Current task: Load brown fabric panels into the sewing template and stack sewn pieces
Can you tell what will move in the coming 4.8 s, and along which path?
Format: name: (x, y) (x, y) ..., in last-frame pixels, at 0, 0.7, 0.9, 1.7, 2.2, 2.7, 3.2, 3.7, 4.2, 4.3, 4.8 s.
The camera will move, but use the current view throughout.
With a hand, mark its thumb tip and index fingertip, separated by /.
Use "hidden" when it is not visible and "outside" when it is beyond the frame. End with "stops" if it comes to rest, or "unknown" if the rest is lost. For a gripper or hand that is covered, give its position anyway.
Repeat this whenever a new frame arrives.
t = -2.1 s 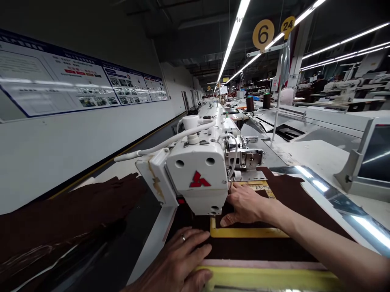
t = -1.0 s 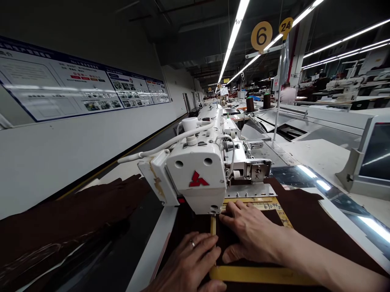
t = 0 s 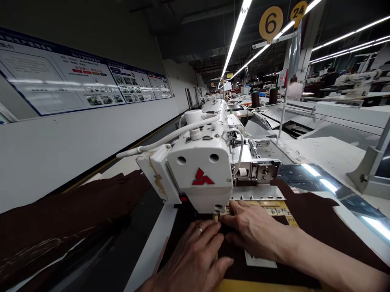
brown fabric panel with white label: (256, 264) (254, 248) (251, 246) (268, 240) (264, 241) (255, 245) (256, 246) (256, 246) (252, 246) (251, 246) (241, 247)
left hand: (228, 258)/(229, 240) (234, 257)/(226, 225) (239, 257)/(227, 223) (277, 266)/(273, 230) (267, 284)/(266, 237) outside/(258, 239) outside/(257, 241) outside/(259, 242) outside/(252, 243) outside/(251, 241) outside/(246, 238)
right hand: (230, 234)/(225, 227) (250, 229)/(246, 225) (275, 228)/(265, 220) (303, 215)/(294, 219) (294, 229)/(280, 222) (273, 253)/(274, 223) (272, 256)/(274, 225) (273, 256)/(271, 228) (267, 254)/(268, 230) (265, 255)/(266, 230) (250, 257)/(254, 228)

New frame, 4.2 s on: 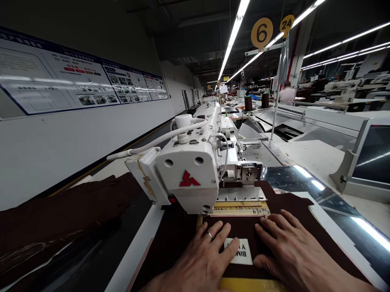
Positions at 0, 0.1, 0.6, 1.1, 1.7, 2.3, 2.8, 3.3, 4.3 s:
brown fabric panel with white label: (239, 246) (238, 246) (228, 247) (211, 246) (192, 243) (178, 244) (177, 245) (174, 244) (174, 244)
left hand: outside/(239, 243) outside/(238, 241) outside/(234, 238) outside/(232, 236) outside/(227, 234) outside/(219, 233) (199, 262)/(209, 233) (205, 259)/(214, 230) (199, 264)/(212, 233)
right hand: (253, 253)/(255, 230) (251, 254)/(253, 230) (237, 256)/(242, 229) (226, 257)/(230, 231) (220, 251)/(220, 236) (228, 257)/(219, 249) (220, 280)/(218, 264) (219, 270)/(217, 263) (201, 282)/(207, 276)

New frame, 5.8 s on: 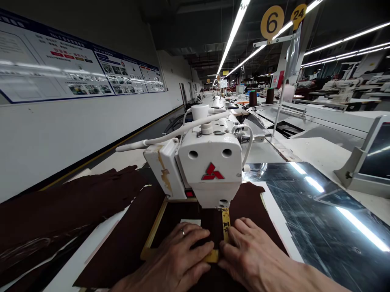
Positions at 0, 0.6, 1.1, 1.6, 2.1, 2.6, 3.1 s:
brown fabric panel with white label: (189, 229) (192, 221) (196, 214) (197, 213) (198, 214) (211, 214) (246, 208)
left hand: (204, 263)/(216, 249) (208, 239)/(220, 228) (210, 224)/(220, 213) (203, 230)/(211, 212) (154, 232)/(160, 211) (150, 227)/(146, 233) (166, 243)/(160, 237)
right hand: (218, 258)/(227, 256) (230, 246)/(227, 239) (235, 245)/(231, 243) (233, 251)/(232, 250) (261, 236)/(252, 234) (282, 205)/(275, 204) (294, 191)/(287, 196)

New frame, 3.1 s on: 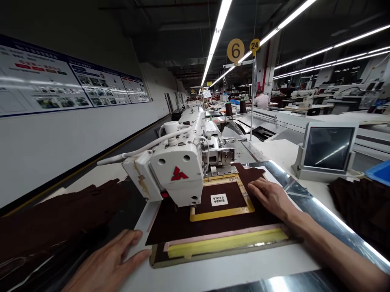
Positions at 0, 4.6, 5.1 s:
brown fabric panel: (64, 215) (21, 250) (16, 254)
left hand: (147, 245)/(142, 242) outside outside

